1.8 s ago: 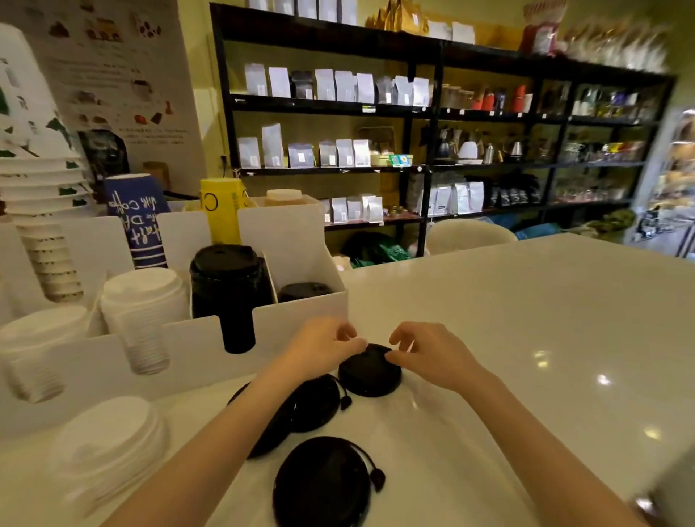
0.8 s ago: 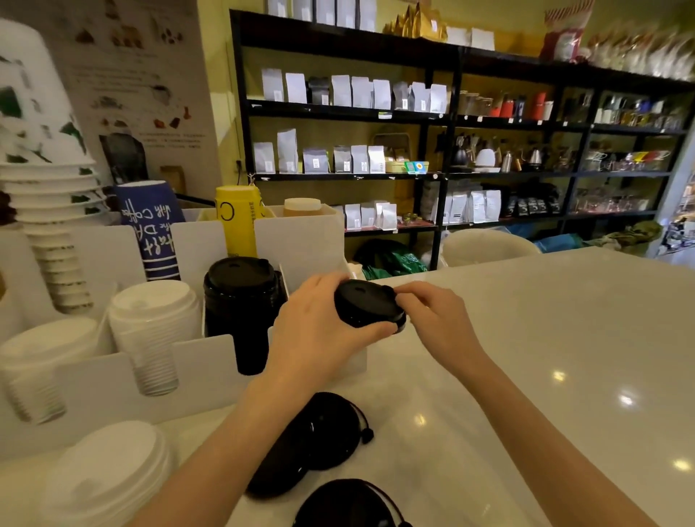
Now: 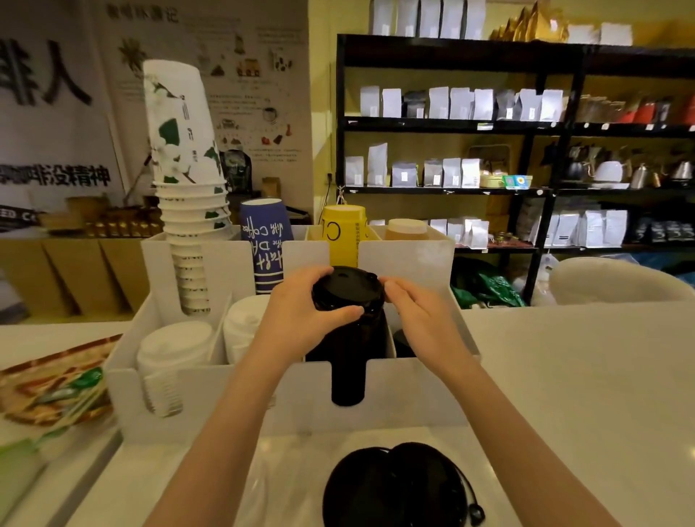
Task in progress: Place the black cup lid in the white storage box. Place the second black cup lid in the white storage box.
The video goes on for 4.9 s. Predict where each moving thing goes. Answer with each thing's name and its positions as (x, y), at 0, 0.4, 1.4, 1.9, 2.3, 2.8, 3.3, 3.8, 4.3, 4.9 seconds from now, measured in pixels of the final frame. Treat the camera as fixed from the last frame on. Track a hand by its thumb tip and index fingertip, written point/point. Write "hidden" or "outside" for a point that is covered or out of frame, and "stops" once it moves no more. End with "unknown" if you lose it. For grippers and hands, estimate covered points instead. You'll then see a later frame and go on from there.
black cup lid: (364, 491) (364, 491) (364, 491) (364, 491) (364, 491) (368, 504) (364, 460) (348, 289) (342, 287) (340, 294)
left hand: (363, 306)/(339, 260) (356, 317)/(332, 270) (367, 319)/(339, 279) (362, 302)/(345, 266) (367, 354)/(376, 348) outside/(368, 444) (389, 514)/(364, 416) (372, 305)/(339, 261) (360, 296)/(334, 270) (352, 305)/(335, 277)
right hand: (391, 279)/(369, 288) (385, 286)/(366, 293) (378, 295)/(362, 279) (386, 328)/(388, 291) (423, 455)/(408, 415) (419, 505)/(403, 468) (416, 456)/(397, 433) (396, 283)/(386, 265) (396, 275)/(368, 274) (386, 279)/(373, 302)

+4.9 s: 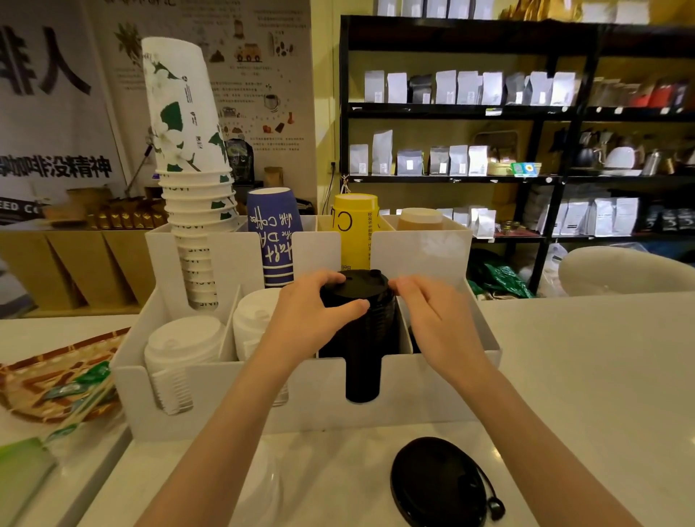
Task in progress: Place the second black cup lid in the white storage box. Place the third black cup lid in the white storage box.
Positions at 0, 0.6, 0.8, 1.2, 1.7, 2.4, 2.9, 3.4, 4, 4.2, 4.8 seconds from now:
black cup lid: (356, 288) (369, 308) (369, 308) (369, 308) (369, 308) (369, 308) hidden hidden hidden hidden hidden
black cup lid: outside outside outside outside outside (452, 518) (405, 307) (360, 271) (360, 280) (358, 282) (360, 286)
left hand: (367, 299)/(348, 269) (383, 287)/(370, 258) (438, 301)/(430, 250) outside/(503, 487) outside outside/(449, 507) (427, 332)/(387, 283) (371, 274)/(344, 253) (380, 287)/(346, 260) (373, 291)/(352, 263) (377, 290)/(359, 255)
right hand: (404, 272)/(388, 296) (424, 335)/(421, 291) (470, 381)/(467, 325) outside/(553, 510) outside outside/(486, 501) (458, 282)/(430, 260) (399, 249)/(380, 254) (396, 256)/(371, 253) (395, 260)/(375, 272) (426, 295)/(414, 266)

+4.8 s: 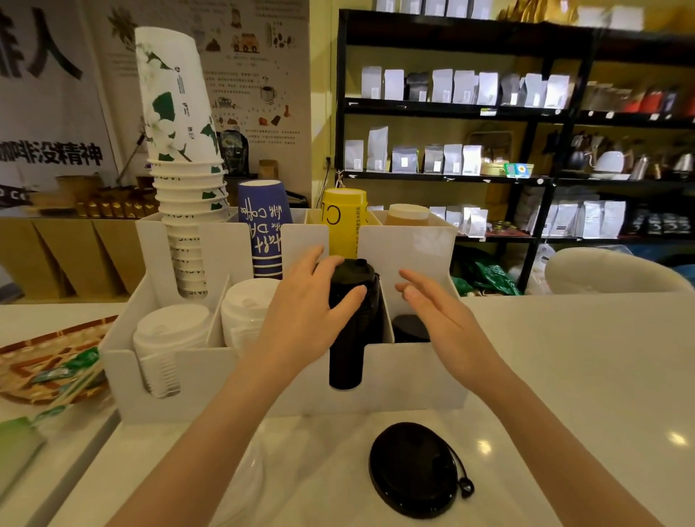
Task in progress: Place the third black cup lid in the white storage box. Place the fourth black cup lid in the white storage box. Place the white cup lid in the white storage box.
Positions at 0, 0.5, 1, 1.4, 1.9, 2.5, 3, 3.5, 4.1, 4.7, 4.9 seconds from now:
black cup lid: (413, 469) (413, 469) (415, 474) (420, 453) (379, 294) (342, 261) (346, 267) (344, 272) stops
small stack of white cup lids: (241, 478) (241, 478) (241, 478) (241, 478) (241, 478) (241, 478) (241, 478) (241, 478) (241, 478) (241, 478) (209, 474)
left hand: (361, 281)/(345, 247) (432, 478)/(416, 397) (424, 520)/(405, 417) (435, 506)/(412, 417) (396, 322)/(359, 261) (349, 268)/(327, 242) (350, 275)/(331, 248) (349, 281)/(330, 258) (334, 300)/(317, 245) (235, 478)/(174, 377) outside/(181, 400)
right hand: (407, 286)/(398, 259) (456, 406)/(453, 372) (474, 444)/(469, 467) (476, 437)/(442, 432) (449, 285)/(409, 282) (381, 250)/(369, 248) (381, 254)/(364, 242) (380, 260)/(358, 253) (369, 257)/(374, 229) (238, 393)/(220, 369) (229, 412)/(212, 400)

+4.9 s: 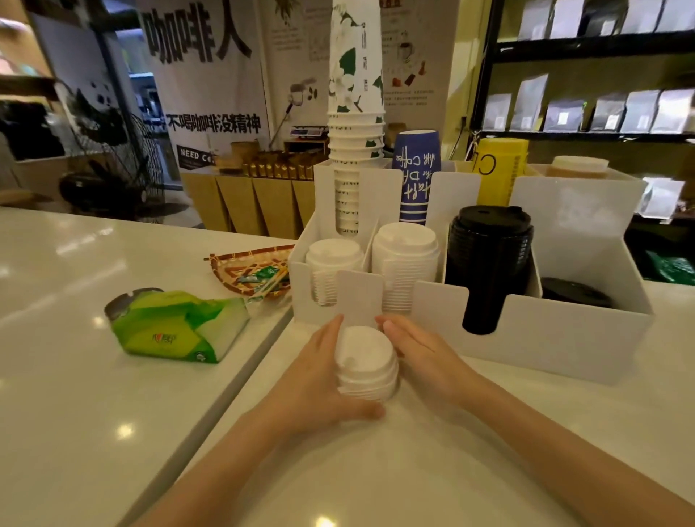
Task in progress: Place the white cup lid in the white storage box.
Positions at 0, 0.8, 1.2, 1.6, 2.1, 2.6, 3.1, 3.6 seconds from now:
small stack of white cup lids: (364, 362) (351, 309) (333, 202) (338, 229) (335, 238) stops
left hand: (389, 410)/(342, 307) (367, 353)/(339, 275) (340, 231)/(315, 172) (346, 249)/(323, 211) (345, 255)/(327, 223) (327, 274)/(327, 227) (321, 269)/(331, 226) (331, 271)/(330, 226)
right hand: (380, 322)/(365, 312) (379, 297)/(365, 284) (354, 188)/(346, 179) (354, 214)/(351, 204) (348, 221)/(348, 226) (351, 224)/(345, 229) (358, 227)/(349, 224) (352, 230)/(346, 221)

